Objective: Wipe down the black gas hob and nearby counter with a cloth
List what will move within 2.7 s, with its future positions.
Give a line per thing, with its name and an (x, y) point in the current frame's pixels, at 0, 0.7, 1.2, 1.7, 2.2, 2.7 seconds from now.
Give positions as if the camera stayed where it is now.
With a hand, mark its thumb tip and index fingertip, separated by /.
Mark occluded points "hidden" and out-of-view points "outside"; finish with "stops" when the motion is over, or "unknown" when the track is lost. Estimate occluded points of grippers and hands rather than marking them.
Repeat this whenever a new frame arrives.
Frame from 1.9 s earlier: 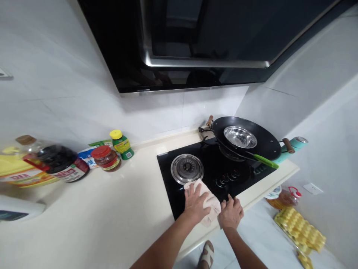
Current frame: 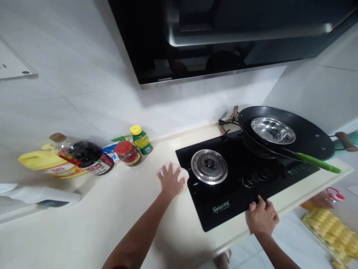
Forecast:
pale pink cloth: (176, 179) (173, 195) (161, 163) (162, 188) (181, 247) (171, 251)
left hand: (182, 178)/(179, 168) (181, 197)/(178, 184) (165, 160)/(161, 154) (165, 188)/(162, 178) (187, 264)/(190, 242) outside/(180, 244)

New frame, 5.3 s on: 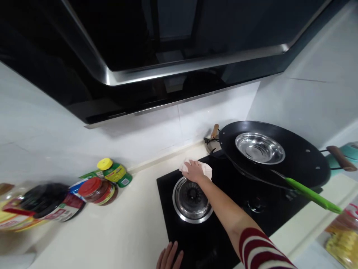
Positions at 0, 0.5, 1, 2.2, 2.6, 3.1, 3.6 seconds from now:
pale pink cloth: (196, 170) (169, 196) (173, 181) (188, 222) (168, 199) (182, 173) (220, 198)
right hand: (183, 172)/(185, 163) (160, 219)/(157, 208) (166, 190)/(164, 183) (172, 240)/(171, 221) (160, 208)/(157, 198) (180, 173)/(176, 167) (210, 201)/(209, 188)

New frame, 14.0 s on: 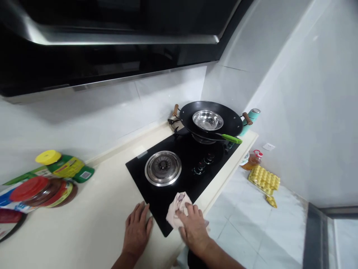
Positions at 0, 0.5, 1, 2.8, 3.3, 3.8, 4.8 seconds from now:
pale pink cloth: (182, 211) (196, 199) (190, 190) (234, 156) (196, 205) (184, 207) (185, 167)
right hand: (181, 229)/(175, 213) (202, 188)/(199, 175) (180, 193)/(184, 179) (230, 154)/(235, 150) (189, 212)/(192, 195) (187, 202)/(184, 194) (185, 167)/(183, 161)

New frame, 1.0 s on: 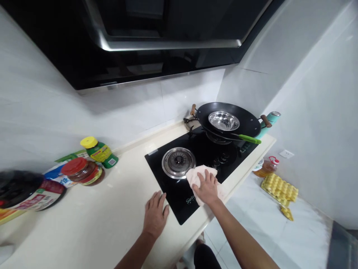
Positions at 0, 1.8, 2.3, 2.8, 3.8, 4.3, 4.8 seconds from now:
pale pink cloth: (204, 185) (249, 157) (209, 199) (199, 199) (199, 163) (201, 150) (176, 144)
right hand: (194, 186)/(198, 174) (245, 155)/(251, 152) (202, 205)/(206, 189) (203, 194)/(199, 187) (199, 163)/(197, 157) (196, 150)/(198, 144) (172, 146)/(170, 141)

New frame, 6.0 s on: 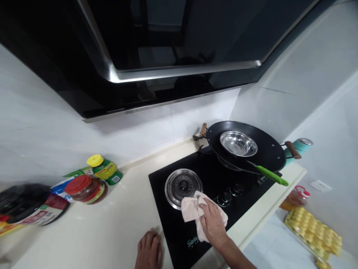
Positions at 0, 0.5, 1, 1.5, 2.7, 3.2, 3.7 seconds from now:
pale pink cloth: (202, 214) (203, 173) (170, 170) (155, 205) (191, 234) (207, 192) (207, 166)
right hand: (203, 215)/(198, 206) (200, 173)/(201, 164) (163, 176)/(164, 166) (153, 222)/(149, 209) (235, 211)/(238, 202) (233, 210)/(235, 202) (232, 210)/(234, 201)

